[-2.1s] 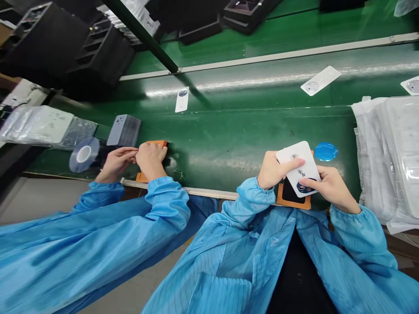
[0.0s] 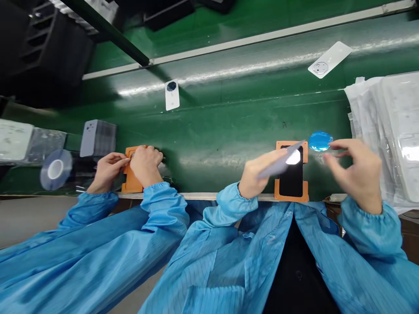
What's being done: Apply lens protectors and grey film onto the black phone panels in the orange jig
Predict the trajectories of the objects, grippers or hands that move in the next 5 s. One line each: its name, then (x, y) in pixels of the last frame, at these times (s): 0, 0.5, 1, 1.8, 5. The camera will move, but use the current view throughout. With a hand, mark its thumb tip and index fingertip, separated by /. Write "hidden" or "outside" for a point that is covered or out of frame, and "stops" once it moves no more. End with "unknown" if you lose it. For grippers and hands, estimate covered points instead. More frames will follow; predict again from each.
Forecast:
white phone back panel with grey inside: (280, 160) (292, 168) (288, 167) (322, 167) (305, 67)
white phone back panel with grey inside: (172, 95) (172, 95) (172, 95) (172, 95) (265, 154)
left hand: (277, 165)/(284, 153) (282, 172)/(293, 164) (282, 170)/(289, 165) (301, 171)/(295, 154) (273, 160)/(271, 153)
right hand: (326, 155)/(325, 149) (308, 173)/(295, 163) (301, 172)/(291, 155) (337, 168)/(333, 159) unknown

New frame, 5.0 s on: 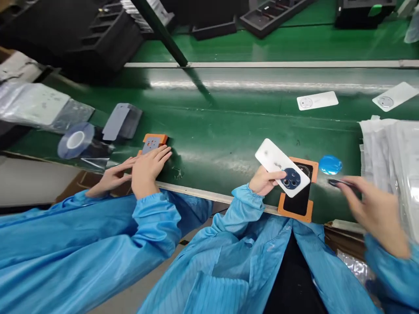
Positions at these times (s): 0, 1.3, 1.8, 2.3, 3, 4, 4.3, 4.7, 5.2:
white phone back panel with grey inside: (282, 167) (287, 162) (291, 171) (295, 165) (301, 187) (299, 191) (298, 191) (298, 189) (298, 185)
round blue film: (291, 179) (303, 171) (307, 168) (312, 165) (331, 165) stops
left hand: (288, 174)/(285, 168) (293, 164)/(292, 166) (297, 174)/(302, 169) (292, 167)/(295, 160) (293, 186)/(307, 181) (290, 183)/(298, 181) (287, 189)/(297, 183) (285, 196)/(295, 187) (285, 195)/(296, 184)

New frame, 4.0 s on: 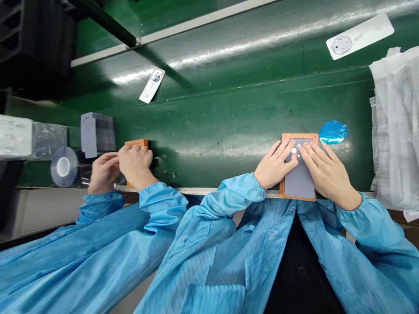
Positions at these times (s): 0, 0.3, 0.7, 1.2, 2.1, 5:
white phone back panel with grey inside: (300, 168) (299, 168) (299, 169) (302, 171) (374, 161) (376, 41)
left hand: (288, 163)/(297, 158) (286, 170)/(296, 162) (285, 178)/(294, 166) (285, 176)/(294, 163) (319, 174)/(312, 175) unknown
right hand: (309, 167)/(298, 148) (311, 171)/(300, 152) (314, 176)/(302, 157) (316, 183)/(303, 167) (328, 170)/(336, 164) unknown

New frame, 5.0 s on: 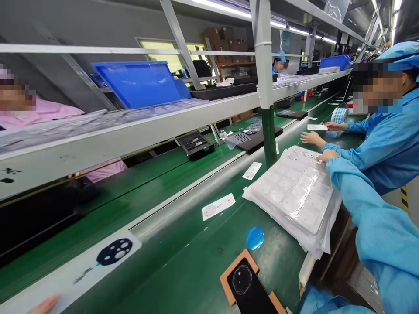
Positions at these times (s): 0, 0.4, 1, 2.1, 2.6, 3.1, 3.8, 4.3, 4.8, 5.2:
white phone back panel with grey inside: hidden outside outside outside outside (235, 298) (245, 279) (212, 293) (259, 283) (261, 286)
round lens protector: hidden (296, 164) (245, 283) (239, 278) (230, 288) (230, 288) (230, 288) (230, 288) hidden hidden
round blue film: hidden (147, 297) outside outside (224, 313) hidden hidden (254, 236) stops
right hand: (318, 142)/(322, 139) (298, 165)/(297, 162) (245, 277)/(252, 272) (249, 279)/(243, 277) (242, 303)/(236, 303) (239, 282)/(237, 287) (240, 277)/(238, 285) (258, 240)/(260, 243) (265, 272)/(252, 273) (265, 275)/(248, 282)

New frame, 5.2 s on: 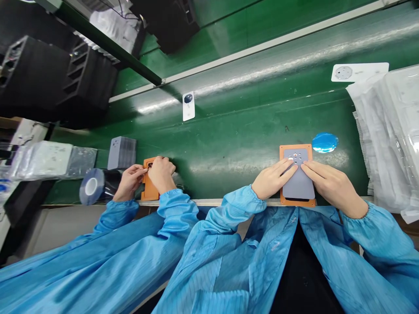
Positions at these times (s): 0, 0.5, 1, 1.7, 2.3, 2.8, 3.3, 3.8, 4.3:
white phone back panel with grey inside: (297, 174) (299, 177) (300, 174) (355, 157) (344, 60) (300, 68) stops
left hand: (286, 175)/(296, 167) (286, 172)/(294, 164) (285, 185)/(295, 171) (303, 174)/(302, 172) (304, 94)/(297, 98) (277, 124)/(276, 122) stops
right hand: (315, 175)/(299, 167) (304, 173)/(295, 157) (310, 184)/(296, 163) (335, 171)/(325, 161) (308, 121)/(313, 112) outside outside outside outside

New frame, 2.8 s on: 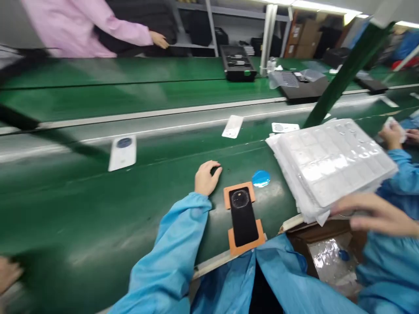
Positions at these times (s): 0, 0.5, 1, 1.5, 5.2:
white phone back panel with grey inside: (122, 152) (122, 152) hidden hidden (223, 183)
left hand: (222, 169)/(222, 168) (222, 170)/(223, 169) (222, 169)/(222, 169) (223, 170)/(223, 170) (231, 181)/(226, 184)
right hand: (343, 214)/(331, 206) (341, 129)/(348, 133) (341, 130)/(352, 130) (345, 126)/(352, 127) (242, 180)/(244, 179)

